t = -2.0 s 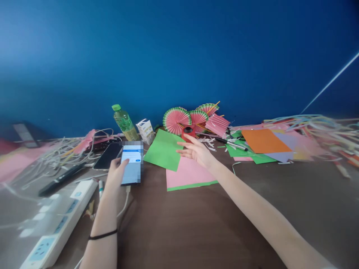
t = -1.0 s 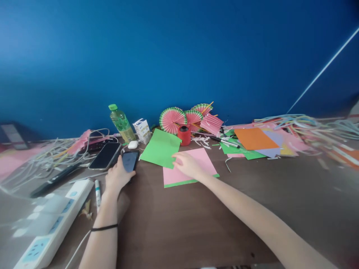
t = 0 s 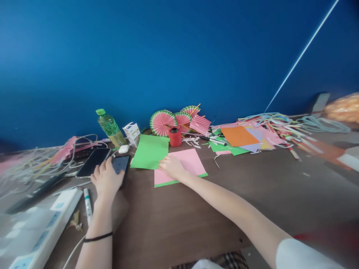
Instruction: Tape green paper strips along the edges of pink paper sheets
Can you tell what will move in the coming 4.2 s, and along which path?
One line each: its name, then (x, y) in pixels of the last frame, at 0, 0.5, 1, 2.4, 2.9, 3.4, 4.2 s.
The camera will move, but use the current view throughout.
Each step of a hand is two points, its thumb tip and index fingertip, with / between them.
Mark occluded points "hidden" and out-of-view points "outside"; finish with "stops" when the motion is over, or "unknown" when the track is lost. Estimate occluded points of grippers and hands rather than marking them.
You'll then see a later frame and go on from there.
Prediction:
green paper sheet: (150, 152) (195, 127) (230, 137) (228, 139) stops
left hand: (122, 168)/(109, 158) (121, 166)/(110, 157) (123, 166)/(113, 157) (127, 176)/(117, 172) (166, 168)/(168, 157) (166, 167)/(167, 158) (128, 167)/(111, 156)
right hand: (158, 170)/(160, 170) (222, 116)/(222, 118) (250, 137)/(247, 139) (219, 149)/(215, 148) (242, 142)/(237, 139) (256, 144)/(258, 142) (257, 145)/(257, 143)

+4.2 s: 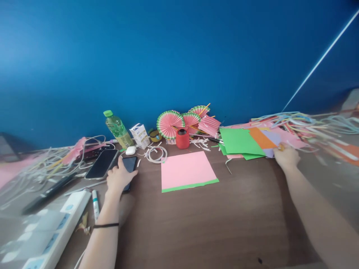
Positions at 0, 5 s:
left hand: (136, 169)/(119, 158) (125, 158)/(120, 153)

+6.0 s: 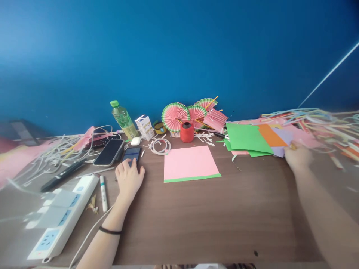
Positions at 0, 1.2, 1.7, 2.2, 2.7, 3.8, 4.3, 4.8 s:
green paper sheet: (247, 138) (247, 138) (247, 138) (247, 138) (247, 138) (247, 138) (247, 138) (258, 127)
orange paper sheet: (271, 136) (269, 129) (265, 132) (266, 127) (258, 108) (187, 164) stops
left hand: (141, 167)/(135, 158) (184, 169)/(184, 158) (184, 170)/(183, 158) (184, 170)/(183, 159) (184, 170)/(184, 159) (177, 162)/(180, 160) (175, 160)/(176, 158) (175, 161)/(177, 157)
right hand: (285, 147)/(288, 142) (280, 135)/(284, 132) (273, 134)/(274, 136) (281, 132)/(279, 130) (270, 113)/(268, 107) (205, 182)/(199, 184) (220, 151)/(215, 150) (241, 135)/(234, 128)

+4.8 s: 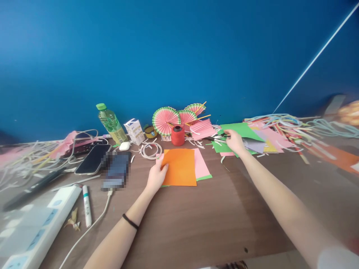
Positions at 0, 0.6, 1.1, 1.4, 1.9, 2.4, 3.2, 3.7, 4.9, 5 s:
green paper sheet: (242, 131) (248, 130) (251, 131) (245, 134) stops
orange paper sheet: (179, 167) (179, 168) (178, 166) (177, 165) (176, 165) (169, 159) (182, 167) (181, 174) (171, 152) (171, 153)
black-handled scissors: hidden hidden (225, 126) (225, 126) (230, 126) (216, 128) (181, 152) (185, 159) (170, 141) (171, 141)
left hand: (167, 166)/(169, 161) (166, 165)/(169, 161) (165, 165)/(167, 161) (164, 165)/(166, 160) (164, 164)/(165, 159) (158, 161)/(150, 148) (177, 154)/(178, 157) (178, 159)/(179, 164) (167, 143)/(169, 144) (169, 144)/(171, 143)
right hand: (228, 139)/(222, 132) (230, 138)/(225, 135) (229, 126)/(223, 127) (237, 115)/(231, 110) (239, 118)/(234, 118) (226, 130)/(224, 127) (191, 150)/(190, 150) (186, 140)/(189, 145) (172, 150)/(173, 137) (172, 152)/(173, 138)

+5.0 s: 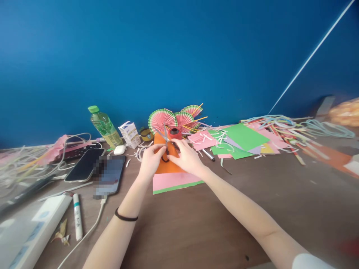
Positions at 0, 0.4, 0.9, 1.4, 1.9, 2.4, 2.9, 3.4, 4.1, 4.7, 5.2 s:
orange paper sheet: (168, 157) (162, 155) (137, 136) (141, 134) (142, 135) (143, 135) (143, 136) (143, 137) (145, 138) (152, 142) (154, 143)
black-handled scissors: (168, 145) (183, 141) (174, 154) (172, 153) (173, 154) (174, 153) (173, 154) (174, 154) (174, 154) (177, 153) (178, 153)
left hand: (166, 147)/(168, 147) (149, 155)/(157, 147) (130, 144)/(126, 132) (136, 144)/(132, 132) (137, 144)/(132, 133) (137, 145)/(133, 133) (137, 145)/(133, 133) (137, 146)/(134, 134) (138, 145)/(135, 134) (146, 147)/(143, 137) (148, 148)/(145, 137)
right hand: (169, 156)/(170, 141) (177, 147)/(180, 139) (169, 160)/(170, 158) (169, 162)/(169, 159) (170, 160)/(169, 158) (170, 160)/(171, 157) (169, 161)/(170, 158) (170, 162)/(170, 160) (170, 161)/(171, 160) (172, 158)/(170, 157) (172, 157)/(171, 157)

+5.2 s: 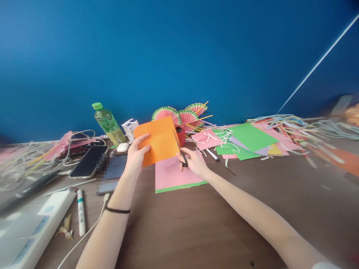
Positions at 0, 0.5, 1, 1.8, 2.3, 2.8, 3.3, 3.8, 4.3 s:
orange paper sheet: (157, 141) (157, 142) (159, 142) (162, 143) (164, 146) stops
black-handled scissors: (181, 152) (181, 153) (181, 152) (182, 147) (186, 146) stops
left hand: (151, 146)/(148, 135) (151, 146)/(148, 135) (153, 147)/(151, 136) (152, 148)/(154, 137) (156, 149)/(158, 138) (158, 149)/(158, 138) stops
right hand: (175, 156)/(175, 155) (176, 156)/(175, 155) (176, 155)/(178, 157) (179, 151)/(179, 154) (181, 148)/(182, 153) stops

